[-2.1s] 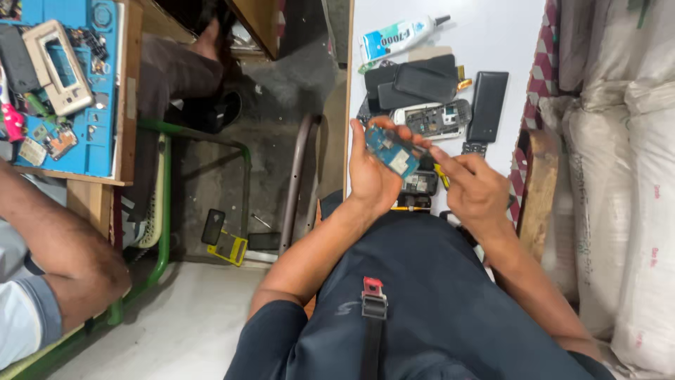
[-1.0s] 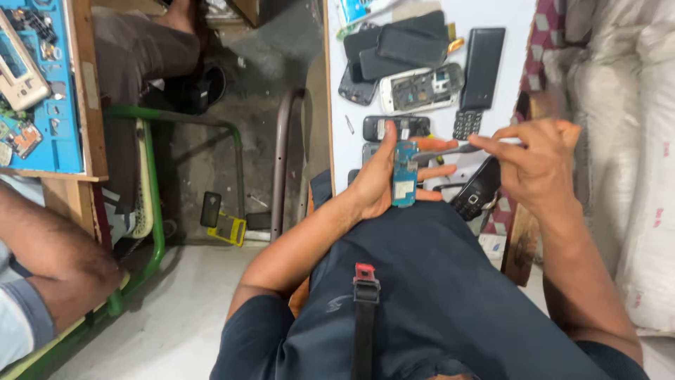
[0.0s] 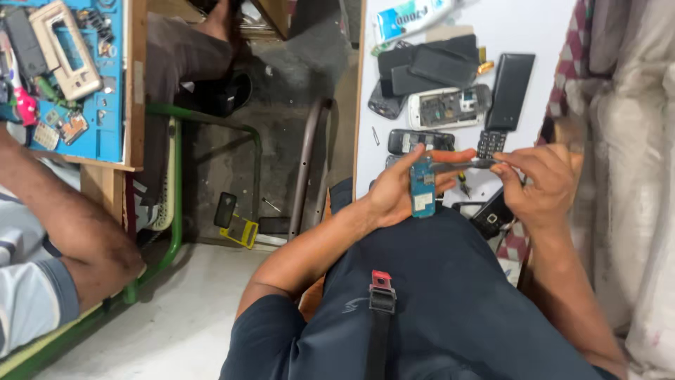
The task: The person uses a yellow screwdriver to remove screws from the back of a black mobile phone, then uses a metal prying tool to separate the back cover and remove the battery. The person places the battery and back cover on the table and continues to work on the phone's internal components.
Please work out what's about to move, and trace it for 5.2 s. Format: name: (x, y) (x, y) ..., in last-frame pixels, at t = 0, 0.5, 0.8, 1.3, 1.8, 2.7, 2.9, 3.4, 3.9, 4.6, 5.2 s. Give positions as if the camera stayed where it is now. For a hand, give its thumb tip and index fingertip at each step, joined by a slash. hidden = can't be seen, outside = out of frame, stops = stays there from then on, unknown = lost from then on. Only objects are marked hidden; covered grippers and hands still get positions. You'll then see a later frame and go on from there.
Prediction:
blue circuit board: (423, 186) (420, 184) (420, 191) (414, 190) (411, 190) (381, 179) (394, 192) (386, 154) (435, 70) (456, 46) (456, 46)
gray and white toothbrush: (485, 163) (486, 163) (480, 162) (483, 179) (460, 174) (506, 161) (489, 138) (447, 66) (533, 125) (546, 147) (443, 180)
rounded black back cover: (443, 66) (443, 66) (443, 66) (443, 66) (443, 66) (443, 66) (443, 66) (445, 70) (538, 79) (535, 104) (436, 115)
dark phone inner frame: (451, 107) (451, 107) (451, 107) (451, 107) (451, 107) (451, 107) (451, 107) (451, 107) (451, 107) (450, 85) (417, 113)
left hand: (420, 144)/(464, 161) (417, 142)/(460, 158) (418, 141)/(460, 147) (409, 137)/(450, 148) (408, 136)/(451, 142) (361, 129)/(394, 124) (402, 153)/(418, 144) (387, 151)/(382, 129) (433, 85)/(443, 47) (454, 105)/(449, 55) (416, 141)/(426, 105)
right hand: (487, 174)/(481, 176) (494, 170)/(485, 180) (489, 162)/(495, 164) (488, 183)/(486, 174) (486, 172)/(486, 167) (493, 169)/(503, 163) (475, 135)/(494, 125) (462, 73)/(474, 61) (547, 97)/(561, 98) (536, 113)/(555, 109) (436, 148)/(458, 122)

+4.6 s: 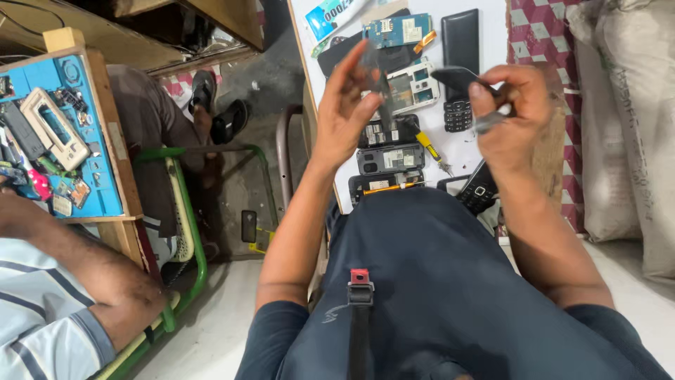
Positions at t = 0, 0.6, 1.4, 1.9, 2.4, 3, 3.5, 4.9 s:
gray and white toothbrush: (494, 117) (387, 176) (403, 142) (449, 120) (517, 73) (419, 134) (417, 129) (399, 144)
rounded black back cover: (462, 81) (361, 117) (391, 128) (393, 129) (405, 125) (371, 122) (387, 141) (335, 127)
dark phone inner frame: (374, 82) (353, 115) (391, 148) (380, 160) (368, 130) (361, 115) hidden (340, 129)
left hand: (380, 103)/(370, 52) (360, 142)/(366, 103) (388, 160)/(402, 144) (366, 143)/(383, 127) (346, 129)/(362, 127) (353, 125)/(365, 100) (392, 154)/(391, 116) (311, 108)/(348, 99)
right hand: (477, 85)/(492, 77) (377, 146)/(385, 118) (401, 134)/(398, 89) (420, 123)/(428, 102) (444, 111)/(447, 93) (389, 143)/(402, 137) (398, 128)/(403, 108) (427, 149)/(416, 146)

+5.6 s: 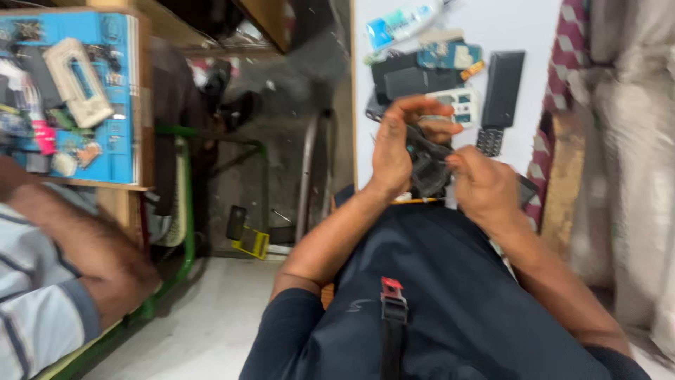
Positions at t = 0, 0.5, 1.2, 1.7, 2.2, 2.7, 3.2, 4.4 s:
gray and white toothbrush: (443, 154) (444, 181) (454, 180) (507, 155) (515, 158) (505, 155) (532, 124) (530, 94)
rounded black back cover: (420, 150) (393, 158) (406, 156) (405, 32) hidden hidden hidden hidden
dark phone inner frame: (422, 152) (393, 158) (406, 156) hidden hidden hidden hidden hidden
left hand: (383, 121)/(422, 114) (353, 121)/(398, 95) (360, 119)/(404, 103) (381, 29)/(375, 4) unknown
right hand: (459, 173)/(460, 171) (461, 179)/(458, 180) (466, 185)/(463, 187) (509, 167)/(505, 176) (505, 167)/(513, 170) (498, 165)/(506, 168) (511, 146)/(531, 144) (506, 118)/(548, 103)

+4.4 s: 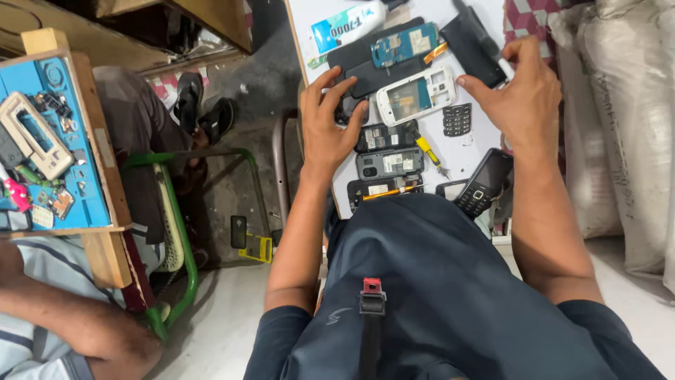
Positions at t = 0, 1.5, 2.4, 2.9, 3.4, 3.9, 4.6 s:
gray and white toothbrush: (491, 51) (444, 124) (372, 198) (391, 232) (503, 71) (400, 156) (423, 103)
black keypad phone: (471, 50) (367, 157) (387, 199) (384, 192) (365, 178) (352, 169) (395, 157)
long black back cover: (471, 50) (369, 155) (390, 199) (386, 192) (450, 99) (423, 93) (423, 93)
black phone battery: hidden hidden hidden hidden (369, 181) (356, 172) (398, 159)
left hand: (363, 105)/(352, 82) (365, 136)/(367, 87) (373, 175)/(403, 151) (370, 170)/(397, 155) (321, 150)/(361, 122) (309, 161)/(338, 126) (407, 167)/(408, 144)
right hand: (470, 82)/(511, 59) (405, 154)/(411, 135) (401, 180)/(396, 159) (398, 204)/(404, 193) (456, 85)/(468, 82) (397, 175)/(400, 150) (413, 128)/(418, 120)

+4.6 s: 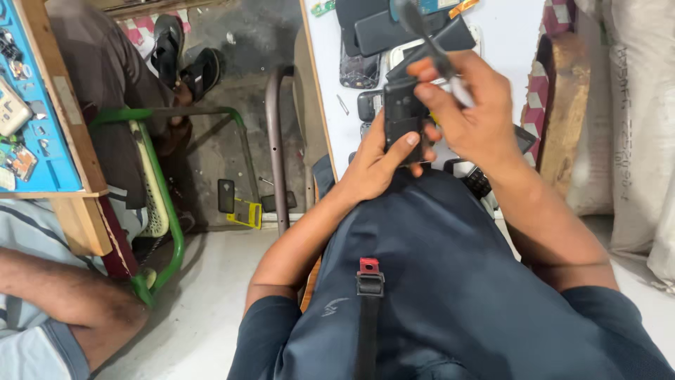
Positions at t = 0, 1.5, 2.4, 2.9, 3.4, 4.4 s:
gray and white toothbrush: (441, 61) (497, 76) (398, 156) (500, 39) (425, 64) (408, 120)
black keypad phone: (404, 123) (387, 122) (390, 108) (371, 102) (357, 116) (379, 119)
long black back cover: (432, 50) (432, 50) (432, 50) (432, 50) (418, 76) (387, 120)
black phone battery: (404, 127) (438, 114) (393, 108) (372, 105) hidden hidden
left hand: (414, 137)/(416, 111) (387, 140)/(388, 90) (382, 111)/(380, 81) (385, 124)/(360, 67) (372, 126)/(346, 92) (340, 115)/(347, 70)
right hand: (427, 91)/(434, 82) (449, 118)/(448, 99) (417, 139)/(403, 136) (508, 58)/(508, 34) (429, 91)/(427, 43) (376, 148)/(405, 104)

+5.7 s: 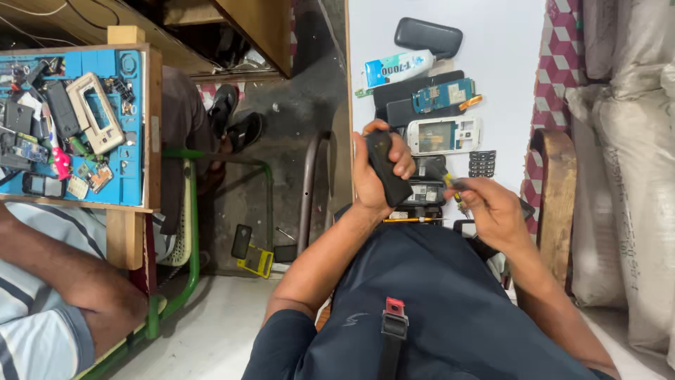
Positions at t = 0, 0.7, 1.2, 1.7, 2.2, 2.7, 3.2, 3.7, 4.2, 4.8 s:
gray and white toothbrush: (448, 185) (457, 181) (464, 189) (452, 193) (490, 187) (493, 161) (503, 144) (440, 163) (480, 139) (506, 129)
black keypad phone: (388, 169) (418, 202) (419, 199) (413, 195) (405, 190) outside hidden hidden hidden hidden
yellow screwdriver: (451, 186) (451, 186) (451, 186) (451, 186) (451, 186) (451, 186) (451, 186) (444, 172) (469, 162) (468, 151)
left hand: (357, 134)/(386, 130) (397, 165)/(420, 154) (399, 166)/(426, 163) (403, 167)/(419, 161) (388, 171)/(392, 154) outside (371, 134)/(364, 118) (393, 171)/(380, 145) (398, 174)/(390, 153) (428, 186)/(423, 177)
right hand: (464, 189)/(456, 178) (487, 202)/(456, 189) (486, 209)/(459, 203) (482, 213)/(444, 199) (519, 198)/(483, 184) (508, 173)/(498, 156) (495, 162)/(510, 145) (436, 182)/(452, 163) (466, 164)/(490, 128) (466, 157)/(505, 136)

